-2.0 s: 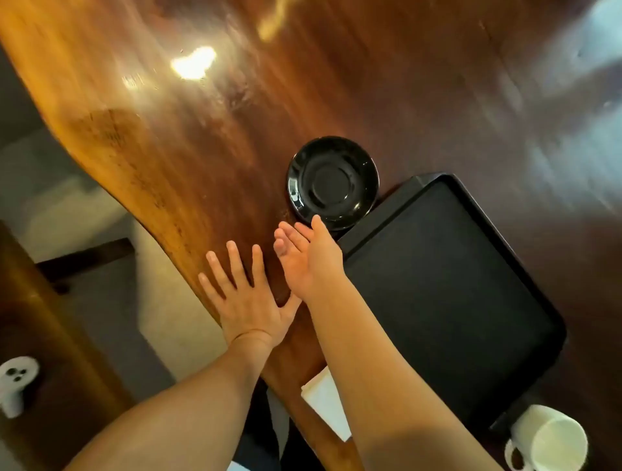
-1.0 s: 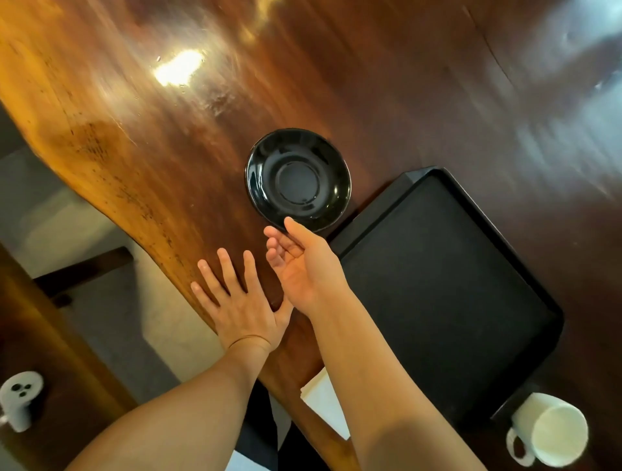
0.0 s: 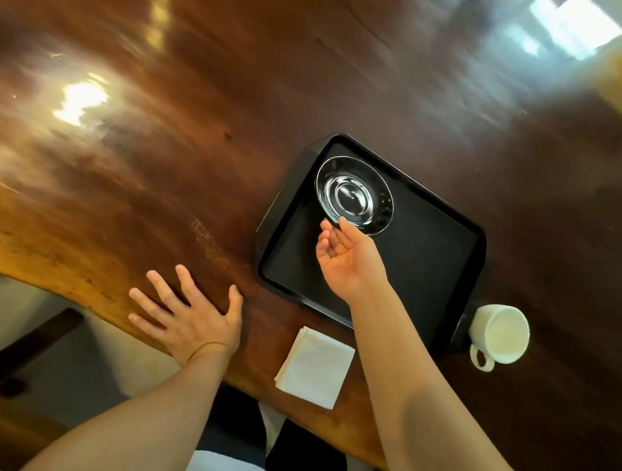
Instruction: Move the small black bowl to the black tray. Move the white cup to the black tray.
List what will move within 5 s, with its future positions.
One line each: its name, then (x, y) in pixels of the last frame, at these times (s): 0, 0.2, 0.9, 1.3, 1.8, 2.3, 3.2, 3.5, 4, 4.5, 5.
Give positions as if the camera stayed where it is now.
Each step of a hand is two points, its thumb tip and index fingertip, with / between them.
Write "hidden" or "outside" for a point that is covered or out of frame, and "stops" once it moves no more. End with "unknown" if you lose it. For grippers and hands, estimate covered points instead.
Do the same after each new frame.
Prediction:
white cup: (501, 334) (501, 334) (501, 334) (501, 334) (501, 334) (501, 334) (504, 330) (514, 330) (467, 272) (454, 260) (454, 262)
left hand: (231, 288)/(177, 273) (230, 288)/(177, 271) (230, 288)/(177, 270) (228, 288)/(177, 269) (256, 304)/(210, 278) (276, 300)/(221, 283) stops
right hand: (333, 222)/(323, 221) (333, 219)/(322, 219) (331, 222)/(314, 229) (337, 274)/(321, 278) (402, 339)/(388, 339) (477, 373)/(463, 373) (488, 342)/(485, 344) (491, 339)/(486, 339) (453, 289)/(444, 289) (439, 281)/(435, 283) (395, 339)/(401, 322)

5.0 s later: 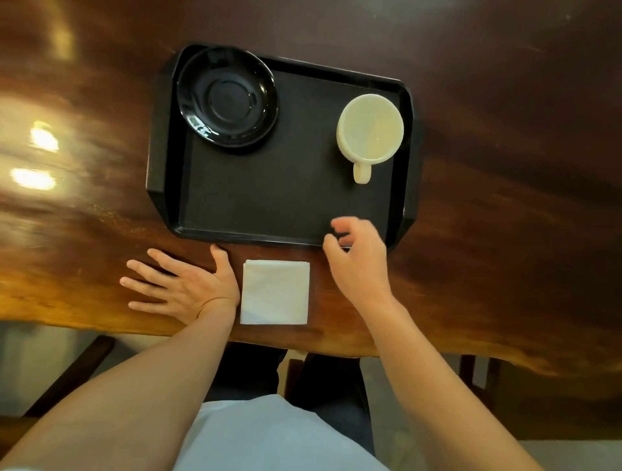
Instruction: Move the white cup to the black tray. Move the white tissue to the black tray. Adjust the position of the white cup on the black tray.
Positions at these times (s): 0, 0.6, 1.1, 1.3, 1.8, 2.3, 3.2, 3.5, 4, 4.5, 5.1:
white cup: (370, 131) (370, 131) (370, 131) (370, 131) (370, 131) (370, 131) (370, 131) (370, 131) (368, 128) (368, 121) (386, 91)
folded white tissue: (275, 292) (270, 292) (274, 287) (278, 273) (282, 218) (289, 200) (283, 201) (278, 204) stops
right hand: (328, 234)/(333, 216) (273, 284)/(296, 248) (280, 277)/(289, 262) (288, 261)/(292, 248) (308, 213)/(300, 202) (314, 185)/(310, 179) (310, 198)/(321, 165) (321, 198)/(333, 181) (360, 154)/(361, 163) (364, 150)/(341, 166) (385, 120)/(365, 136)

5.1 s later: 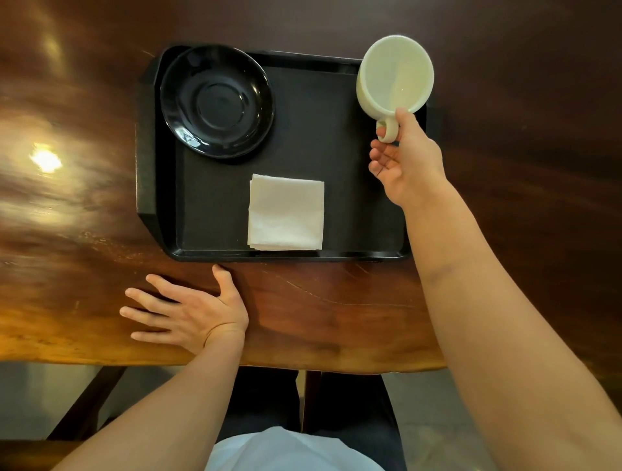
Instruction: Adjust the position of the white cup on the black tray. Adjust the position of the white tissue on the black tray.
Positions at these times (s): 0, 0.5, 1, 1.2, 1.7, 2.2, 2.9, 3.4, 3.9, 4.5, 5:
folded white tissue: (286, 213) (286, 213) (286, 213) (286, 213) (286, 213) (286, 213) (282, 214) (277, 215) (293, 202) (305, 189) (303, 192)
left hand: (213, 269)/(151, 281) (215, 269)/(151, 280) (218, 269)/(154, 281) (201, 270)/(133, 285) (218, 268)/(159, 279) (218, 268)/(159, 280) (218, 270)/(154, 279) stops
right hand: (395, 111)/(374, 132) (397, 118)/(372, 137) (383, 173)/(372, 176) (304, 174)/(293, 176) (245, 145)/(239, 162) (234, 148)/(222, 162) (306, 199)/(306, 178) (305, 196)/(301, 194) (323, 198)/(328, 197) (334, 189)/(342, 198) (328, 200)/(340, 201)

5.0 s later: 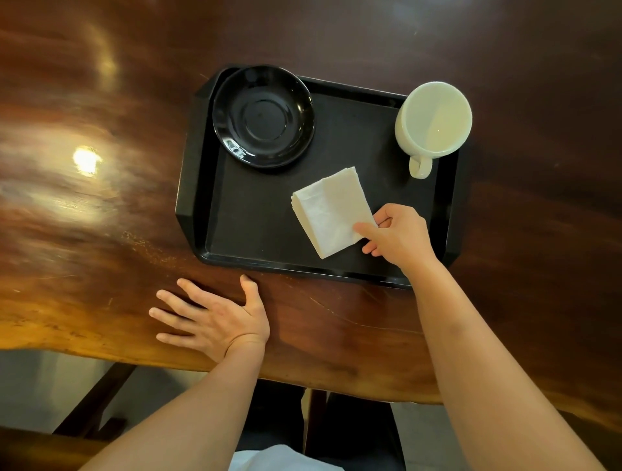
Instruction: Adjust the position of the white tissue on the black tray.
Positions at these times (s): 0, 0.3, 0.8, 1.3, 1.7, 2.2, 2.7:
right hand: (357, 221)/(369, 224) (357, 219)/(366, 224) (356, 219)/(366, 223) (356, 219)/(371, 218) (334, 243)/(344, 210) (329, 243)/(339, 201) (321, 240)/(335, 204)

